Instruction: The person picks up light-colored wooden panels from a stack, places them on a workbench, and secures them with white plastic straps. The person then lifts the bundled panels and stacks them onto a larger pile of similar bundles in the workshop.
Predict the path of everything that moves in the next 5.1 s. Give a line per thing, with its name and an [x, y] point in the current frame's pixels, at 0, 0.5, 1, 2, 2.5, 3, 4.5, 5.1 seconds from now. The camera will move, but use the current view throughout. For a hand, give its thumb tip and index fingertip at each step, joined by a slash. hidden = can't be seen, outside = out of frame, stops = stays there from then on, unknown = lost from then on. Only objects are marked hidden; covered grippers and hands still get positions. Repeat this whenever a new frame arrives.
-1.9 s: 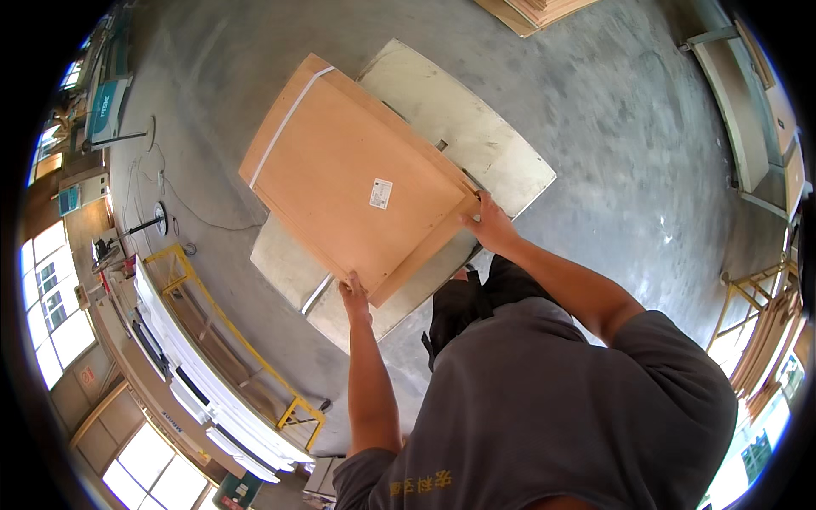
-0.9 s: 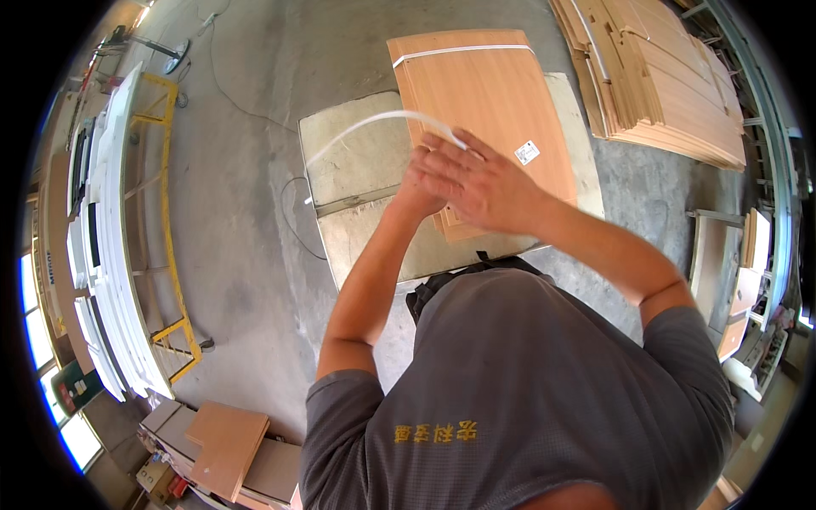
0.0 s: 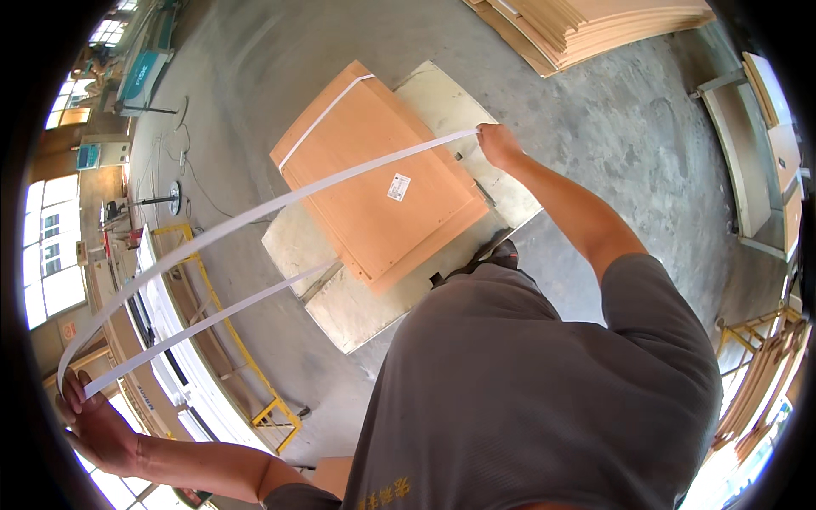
white plastic strap: [274, 205] [277, 179] [312, 200] [396, 196] [416, 194] stops
right hand: [481, 134]/[484, 135] [459, 147]/[461, 153] [505, 173]/[503, 166] [541, 215]/[536, 207] [572, 269]/[573, 260] [551, 289]/[552, 283] stops

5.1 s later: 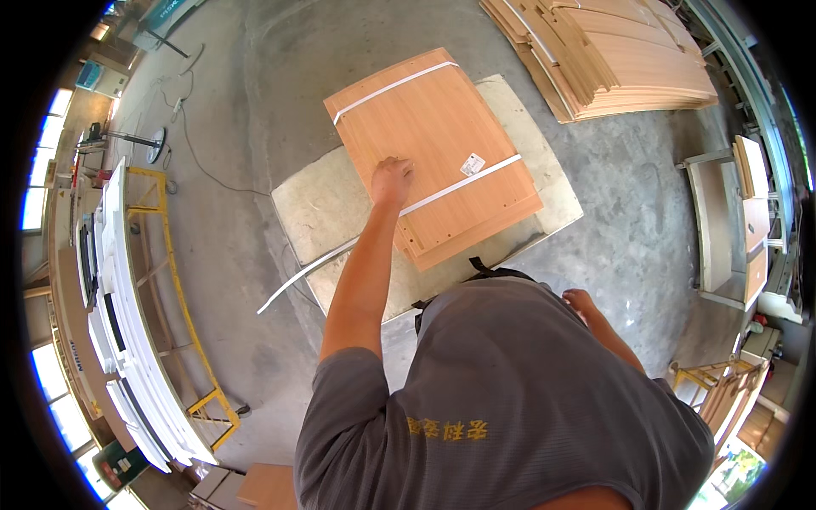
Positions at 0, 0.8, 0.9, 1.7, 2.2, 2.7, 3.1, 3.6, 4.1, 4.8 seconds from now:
bundle of wooden panels: [431, 153] [431, 153] [431, 153] [424, 153] [445, 244] [461, 273] [463, 267] [528, 259] [622, 209] [684, 106]
white plastic strap: [459, 185] [459, 185] [459, 185] [447, 185] [478, 278] [492, 312] [491, 314] [551, 302] [644, 244] [698, 130]
left hand: [405, 171]/[405, 165] [327, 222]/[318, 223] [375, 230]/[373, 238] [410, 233]/[396, 238] [443, 340]/[432, 337] [396, 199]/[389, 197] [400, 172]/[408, 184] [468, 165]/[468, 173] [584, 142]/[577, 146] [683, 65]/[674, 72]
right hand: [563, 293]/[560, 293] [570, 282]/[567, 282] [561, 259]/[557, 260] [483, 218]/[482, 219] [513, 300]/[513, 300] [538, 330]/[523, 324] [527, 327]/[512, 317] [586, 314]/[575, 301] [670, 253]/[662, 244] [714, 146]/[707, 140]

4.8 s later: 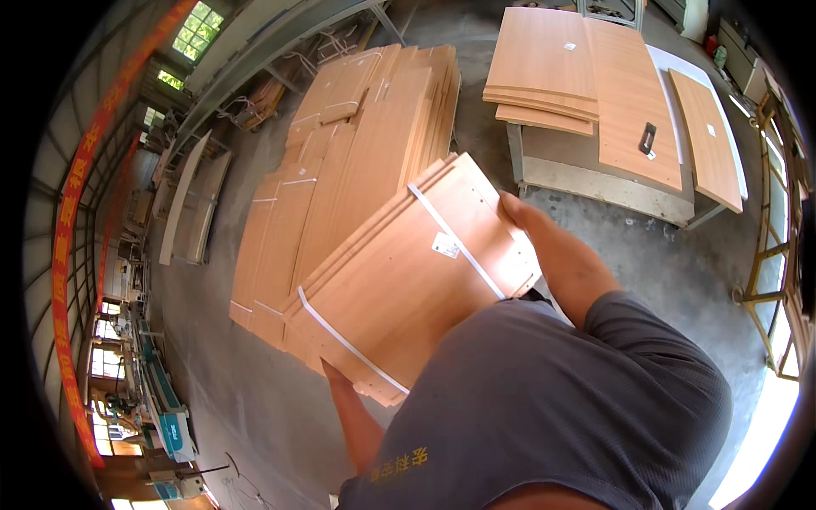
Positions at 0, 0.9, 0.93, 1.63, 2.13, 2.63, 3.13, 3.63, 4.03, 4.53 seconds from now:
bundle of wooden panels: [408, 278] [361, 143] [362, 138] [398, 87] [421, 53] [437, 36] [422, 48] [416, 60] [419, 65] [420, 69]
white plastic strap: [456, 240] [384, 115] [383, 111] [409, 67] [424, 35] [432, 22] [422, 30] [415, 42] [418, 42] [424, 51]
left hand: [317, 346]/[337, 336] [298, 154]/[310, 158] [298, 152]/[310, 156] [345, 107]/[354, 115] [403, 86]/[410, 93] [439, 67]/[445, 71] [413, 83]/[422, 90] [430, 67]/[420, 76] [442, 66]/[451, 73] [437, 78]/[450, 85]
right hand: [494, 196]/[481, 209] [408, 88]/[409, 100] [407, 86]/[407, 97] [422, 51]/[423, 62] [423, 27]/[428, 35] [433, 22]/[439, 28] [422, 25]/[427, 32] [425, 35]/[431, 42] [429, 34]/[436, 40] [430, 42]/[440, 43]

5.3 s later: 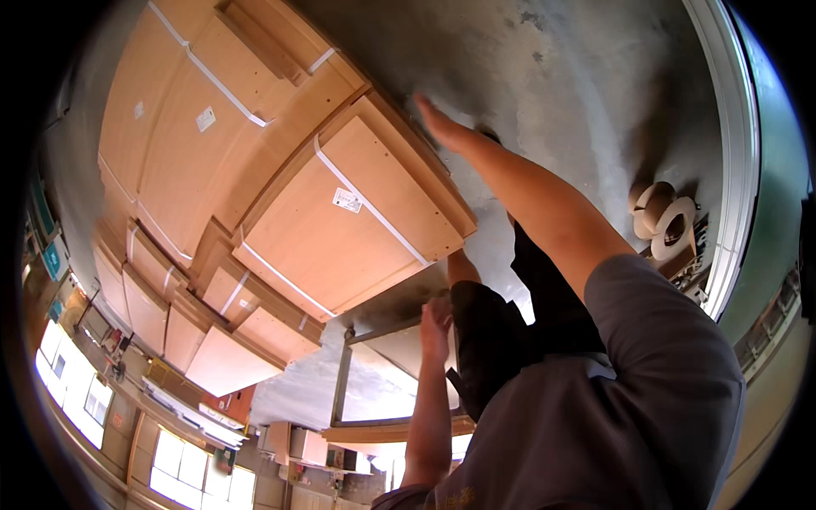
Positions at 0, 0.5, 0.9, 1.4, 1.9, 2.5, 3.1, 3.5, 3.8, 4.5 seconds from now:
bundle of wooden panels: [347, 219] [349, 212] [363, 194] [332, 226] stops
white plastic strap: [367, 205] [397, 182] [417, 155] [378, 187] stops
small wooden panel with drilled holes: [274, 338] [274, 338] [274, 338] [282, 321] [267, 319] [265, 329] stops
left hand: [424, 307]/[433, 297] [354, 290]/[361, 263] [349, 314]/[353, 309] [295, 333]/[303, 338] [288, 325]/[296, 344] [308, 271]/[282, 273] [300, 286]/[276, 285] [264, 289]/[245, 288] [263, 287]/[249, 286] [224, 307]/[211, 311]
right hand: [424, 96]/[426, 101] [453, 146]/[441, 151] [455, 127]/[458, 122] [331, 224]/[301, 205] [334, 221]/[301, 205] [333, 226]/[302, 206] [325, 233]/[301, 215] [328, 232]/[304, 214] [335, 229]/[307, 209] [343, 230]/[311, 207]

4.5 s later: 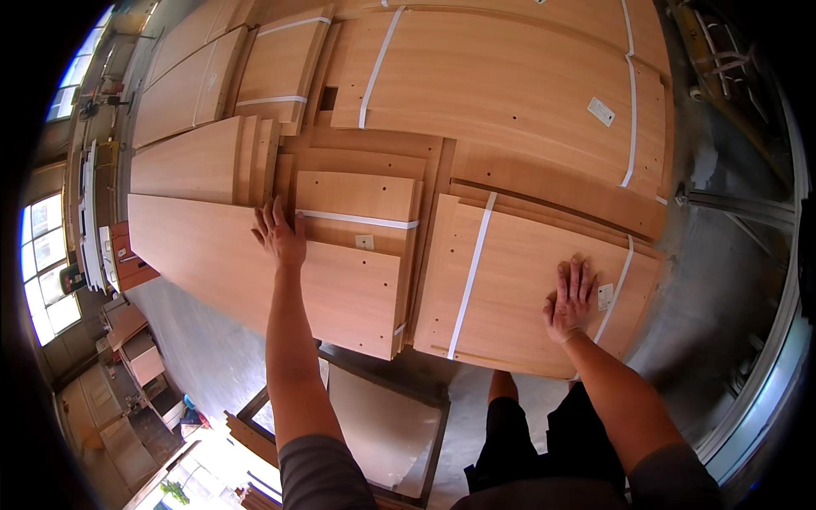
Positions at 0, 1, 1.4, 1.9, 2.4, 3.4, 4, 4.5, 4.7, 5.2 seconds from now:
left hand: [298, 213]/[278, 198] [498, 280]/[468, 256] [501, 279]/[468, 257] [534, 455]/[529, 452] [512, 484]/[509, 474] [317, 476]/[311, 461] [225, 402]/[224, 388] [242, 385]/[244, 369] [289, 277]/[292, 253] [366, 174]/[362, 151]
right hand: [548, 302]/[563, 265] [615, 196]/[634, 168] [591, 347]/[601, 312] [680, 357]/[684, 358] [583, 392]/[592, 374] [381, 329]/[394, 328] [414, 359]/[432, 366] [385, 330]/[401, 326] [373, 335]/[370, 335] [368, 333]/[359, 338]

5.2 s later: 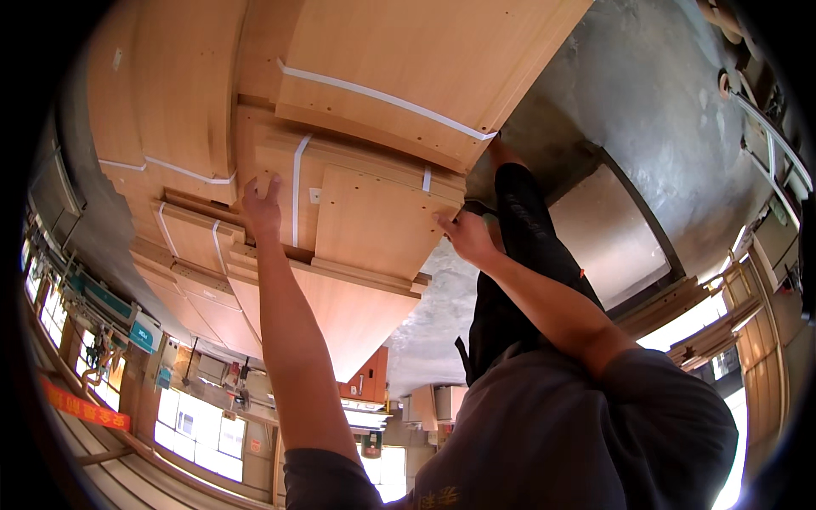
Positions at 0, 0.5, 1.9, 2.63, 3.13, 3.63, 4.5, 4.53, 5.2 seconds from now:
dark metal hand tool: [564, 379] [564, 379] [564, 379] [564, 379] [564, 379] [564, 379] [587, 362] [597, 360] [459, 161]
left hand: [277, 176]/[261, 175] [272, 147]/[255, 142] [326, 93]/[271, 71] [282, 107]/[264, 85] [437, 292]/[434, 266] [477, 283]/[473, 261] [451, 296]/[443, 284] [445, 294]/[438, 281] [331, 196]/[300, 201]
right hand: [437, 216]/[445, 224] [473, 183]/[489, 190] [482, 167]/[454, 164] [558, 223]/[567, 208] [613, 342]/[617, 350] [567, 371]/[564, 376] [585, 359]/[584, 357] [597, 358]/[596, 355] [493, 136]/[486, 134]

